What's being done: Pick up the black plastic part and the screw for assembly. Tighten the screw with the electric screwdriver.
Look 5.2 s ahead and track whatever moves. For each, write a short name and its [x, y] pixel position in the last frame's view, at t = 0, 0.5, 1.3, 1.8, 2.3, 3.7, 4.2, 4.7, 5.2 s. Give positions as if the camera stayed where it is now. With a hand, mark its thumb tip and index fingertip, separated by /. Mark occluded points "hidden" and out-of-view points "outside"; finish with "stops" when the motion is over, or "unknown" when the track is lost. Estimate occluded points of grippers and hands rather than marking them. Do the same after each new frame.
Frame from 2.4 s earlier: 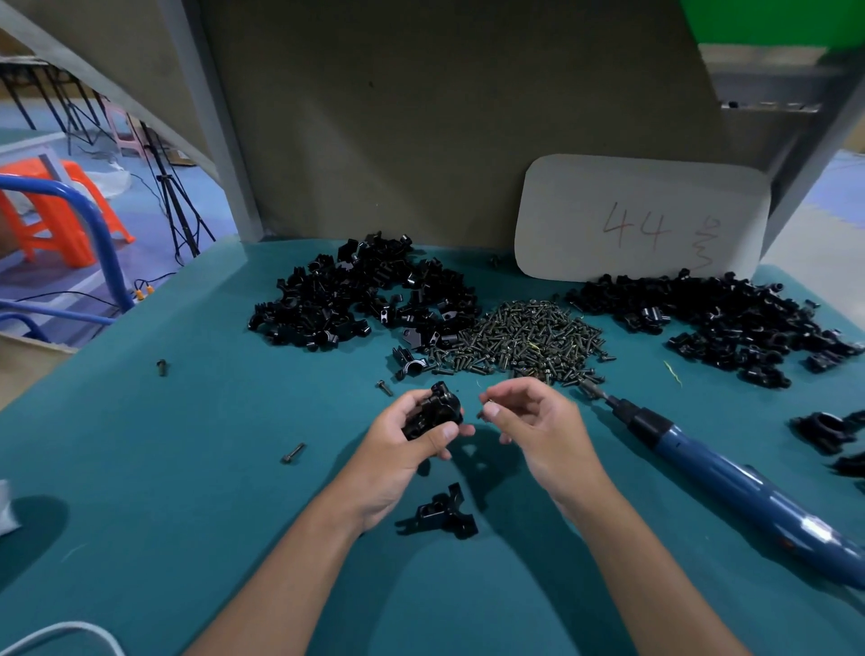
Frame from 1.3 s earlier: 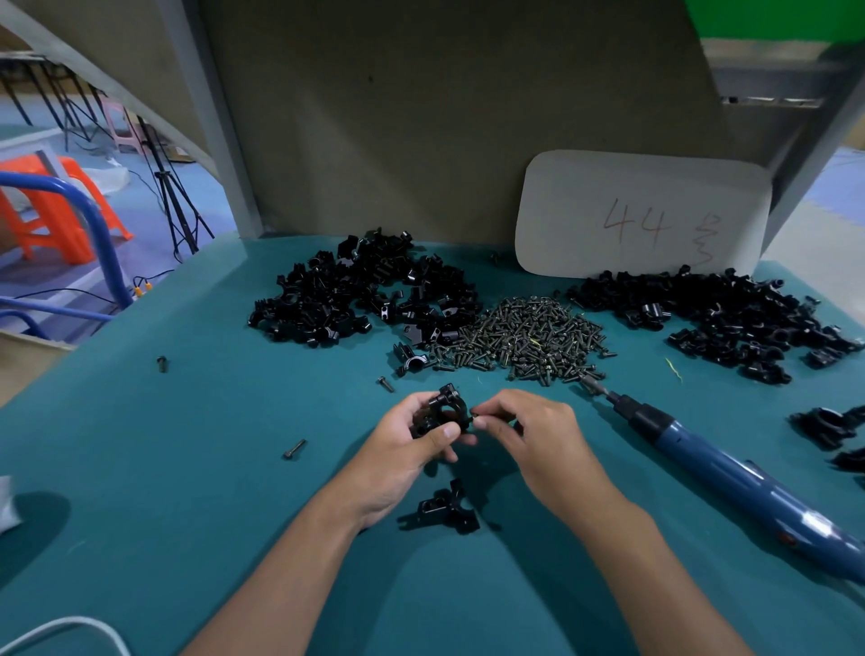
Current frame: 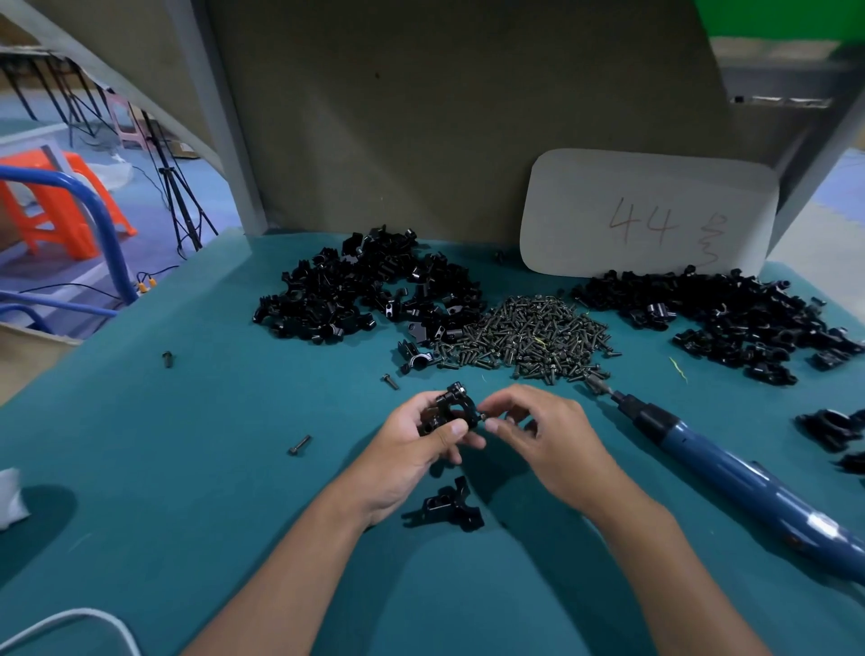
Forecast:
black plastic clamp assembly: [450, 411] [449, 411] [453, 416] [451, 418] [453, 413] [460, 426] stops
small metal screw: [481, 417] [479, 417] [482, 423] [481, 424] [483, 419] [489, 434] stops
blue electric screwdriver: [741, 479] [741, 479] [766, 455] [781, 441] [776, 310] [656, 359] [652, 356] [676, 349] [664, 360]
left hand: [463, 423]/[462, 401] [467, 422]/[465, 402] [464, 427]/[463, 406] [462, 428]/[460, 405] [467, 424]/[464, 402] [475, 439]/[468, 427] [475, 439]/[467, 431] [470, 437]/[470, 422] [472, 437]/[470, 423]

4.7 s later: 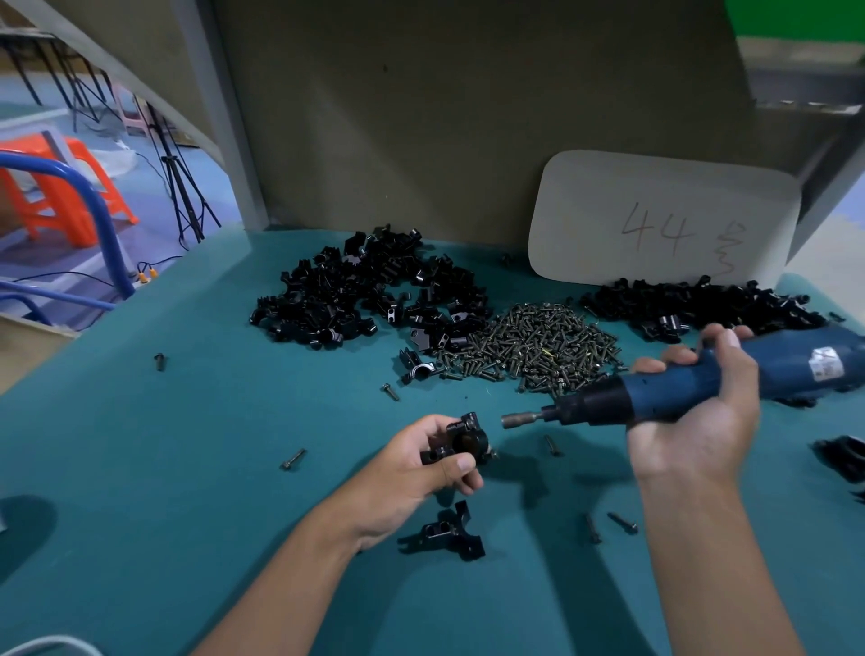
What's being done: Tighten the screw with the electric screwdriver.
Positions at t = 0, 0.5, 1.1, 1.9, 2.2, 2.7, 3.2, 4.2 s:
blue electric screwdriver: [703, 380] [690, 392] [699, 374] [680, 395] [680, 394] [677, 391] [680, 390] [659, 407]
left hand: [473, 459]/[474, 441] [475, 460]/[474, 442] [468, 469]/[481, 456] [473, 459]/[476, 440] [472, 459]/[473, 441] [473, 460]/[479, 434] [469, 460]/[476, 437] [467, 434]/[474, 428]
right hand: [697, 334]/[721, 331] [671, 345]/[693, 341] [679, 328]/[699, 314] [661, 349]/[680, 349] [659, 349]/[676, 350] [667, 344]/[675, 346] [672, 343]/[695, 330] [667, 356]/[680, 356]

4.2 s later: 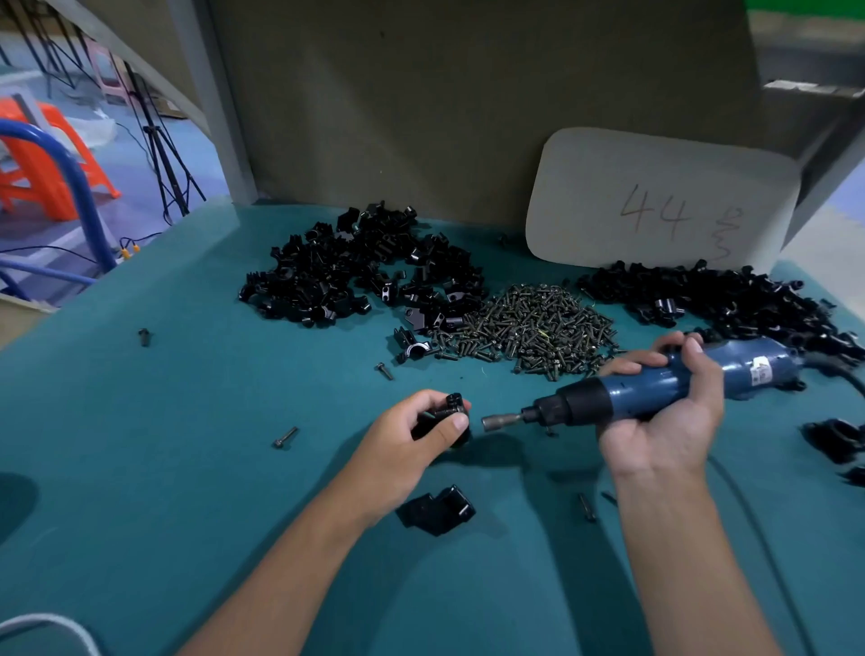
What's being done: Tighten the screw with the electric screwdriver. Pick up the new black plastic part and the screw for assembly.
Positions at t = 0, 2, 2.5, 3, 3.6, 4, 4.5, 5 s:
blue electric screwdriver: [658, 387] [643, 415] stops
black plastic bracket: [438, 510] [438, 510] [438, 510] [430, 473] [420, 430] [403, 408] [415, 412] [437, 420]
small black plastic clamp cap: hidden hidden hidden hidden hidden [704, 340] [692, 297] [470, 396]

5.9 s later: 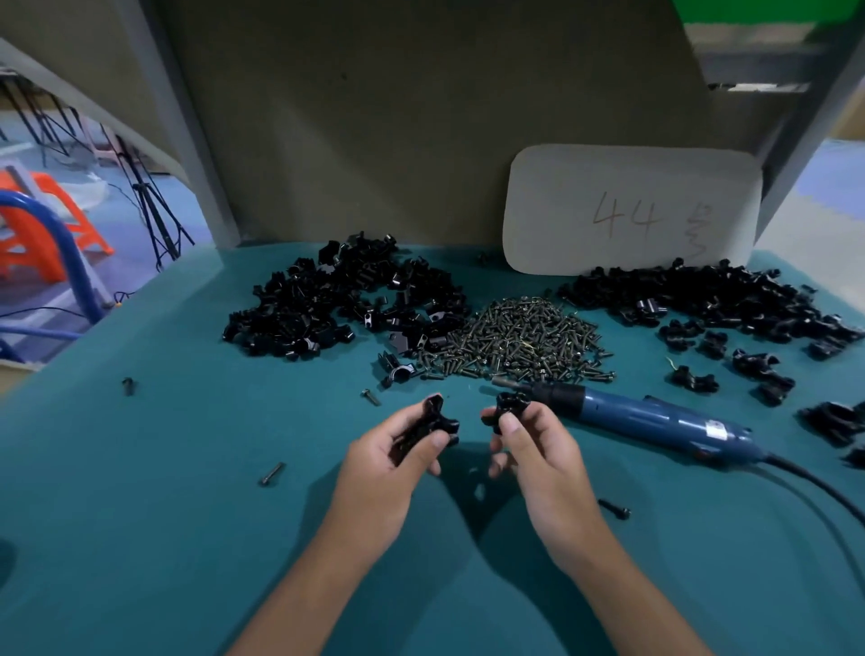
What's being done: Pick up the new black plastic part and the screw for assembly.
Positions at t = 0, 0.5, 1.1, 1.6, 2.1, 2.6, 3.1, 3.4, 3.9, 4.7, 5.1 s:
black plastic bracket: [424, 427] [428, 431] [428, 439] [437, 442] [437, 450] [429, 442] [415, 434] [415, 434] [424, 439] [434, 451] [430, 450]
small black plastic clamp cap: [510, 410] [499, 422] [493, 418] [467, 428] [470, 435] [457, 425] [441, 421] [440, 420] [450, 426] [461, 441] [458, 438]
small metal screw: hidden hidden hidden hidden hidden hidden hidden [495, 330] [478, 434] [468, 436] [465, 439]
left hand: [448, 435]/[442, 396] [427, 419]/[446, 398] [449, 446]/[448, 418] [456, 443]/[459, 417] [464, 445]/[467, 425] [453, 437]/[456, 425] [428, 426]/[438, 416] [429, 424]/[436, 414] [440, 431]/[443, 418] [452, 443]/[458, 433] [451, 444]/[458, 434]
right hand: [501, 417]/[489, 425] [482, 432]/[482, 398] [482, 428]/[479, 385] [465, 443]/[466, 413] [465, 457]/[473, 426] [460, 435]/[465, 402] [490, 358]/[496, 353] [503, 317]/[502, 313] [483, 435]/[477, 415] [465, 436]/[490, 424] [462, 443]/[485, 425]

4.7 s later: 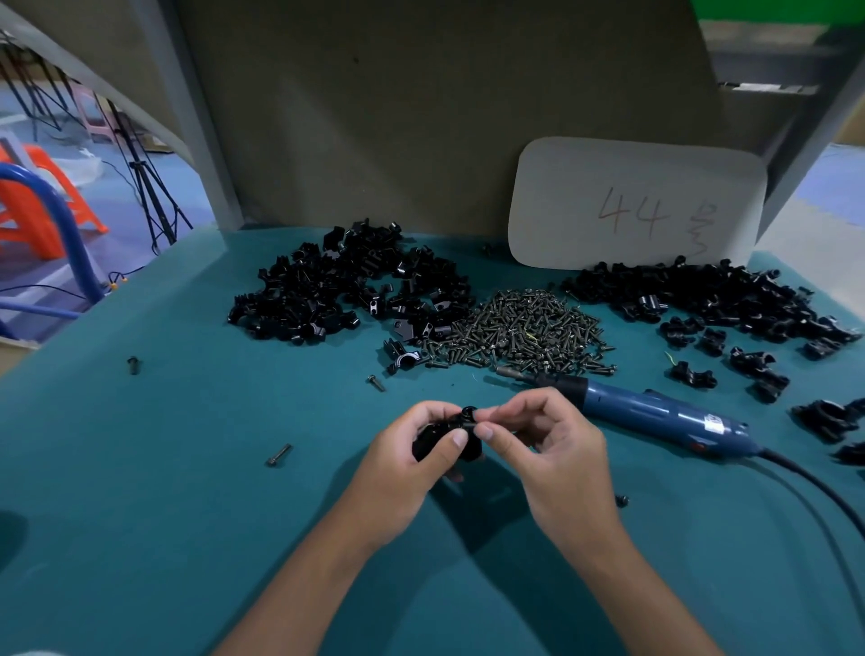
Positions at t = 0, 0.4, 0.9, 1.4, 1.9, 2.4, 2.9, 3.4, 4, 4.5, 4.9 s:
black plastic bracket: [441, 437] [438, 435] [440, 436] [440, 436] [448, 444] [449, 441] [453, 444] [454, 447] [456, 449] [459, 450] [461, 461]
small black plastic clamp cap: [468, 427] [465, 425] [467, 425] [467, 425] [474, 433] [474, 430] [477, 432] [476, 436] [477, 438] [479, 440] [480, 445]
left hand: [459, 429]/[465, 419] [459, 430]/[465, 421] [473, 442]/[463, 420] [469, 435]/[468, 424] [481, 447]/[475, 436] [482, 443]/[477, 432] [482, 443]/[480, 433] [479, 448]/[475, 438] [480, 449]/[476, 439] [482, 451]/[478, 442] [502, 483]/[479, 445]
right hand: [474, 422]/[499, 411] [471, 428]/[495, 412] [473, 431]/[489, 428] [478, 433]/[481, 430] [485, 419]/[495, 451] [492, 435]/[503, 465] [494, 435]/[503, 467] [491, 431]/[506, 462] [487, 428]/[502, 455] [488, 425]/[503, 465] [487, 432]/[506, 466]

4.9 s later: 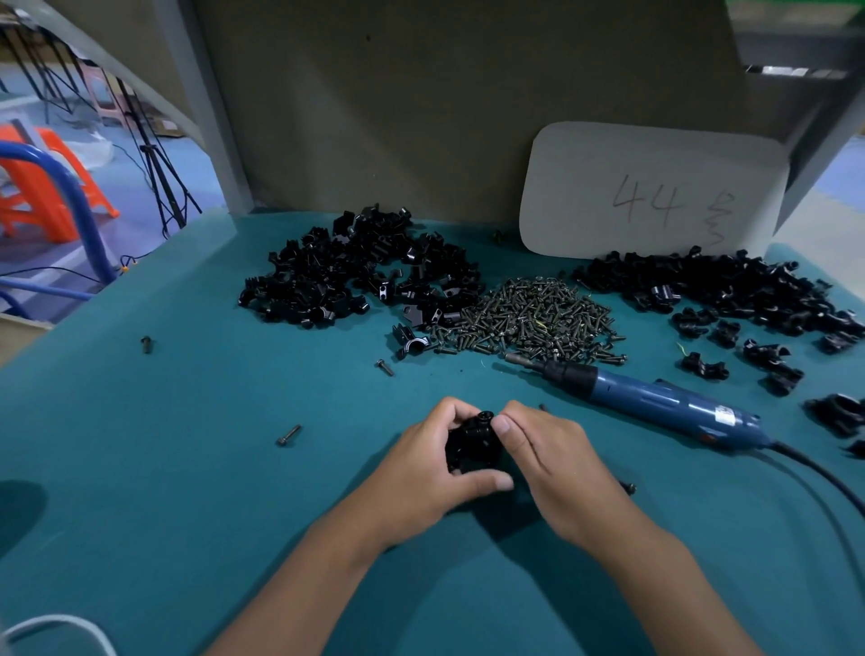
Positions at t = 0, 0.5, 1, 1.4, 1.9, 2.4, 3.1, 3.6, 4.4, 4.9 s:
black plastic bracket: [469, 445] [459, 442] [462, 440] [463, 439] [464, 441] [446, 421] [438, 409] [437, 407] [445, 415] [451, 418]
small black plastic clamp cap: [488, 430] [482, 430] [481, 427] [482, 426] [485, 429] [465, 406] [464, 392] [463, 391] [471, 398] [476, 406]
small metal screw: hidden hidden hidden hidden hidden [473, 403] [470, 382] [467, 383] [477, 391] [484, 403]
small metal screw: hidden hidden hidden hidden hidden hidden [561, 293] [506, 412] [487, 417] [493, 419]
left hand: [509, 468]/[487, 430] [499, 460]/[479, 431] [490, 457]/[483, 425] [490, 453]/[481, 428] [492, 458]/[484, 430] [475, 432]/[465, 409] [462, 417]/[460, 392] [460, 422]/[455, 393] [467, 430]/[466, 400] [472, 434]/[467, 400]
right hand: [496, 417]/[514, 452] [492, 428]/[505, 449] [492, 422]/[506, 444] [493, 419]/[499, 445] [495, 419]/[519, 456] [508, 326]/[520, 320] [581, 292]/[563, 282] [509, 400]/[520, 402] [484, 428]/[487, 421] [492, 424]/[492, 427]

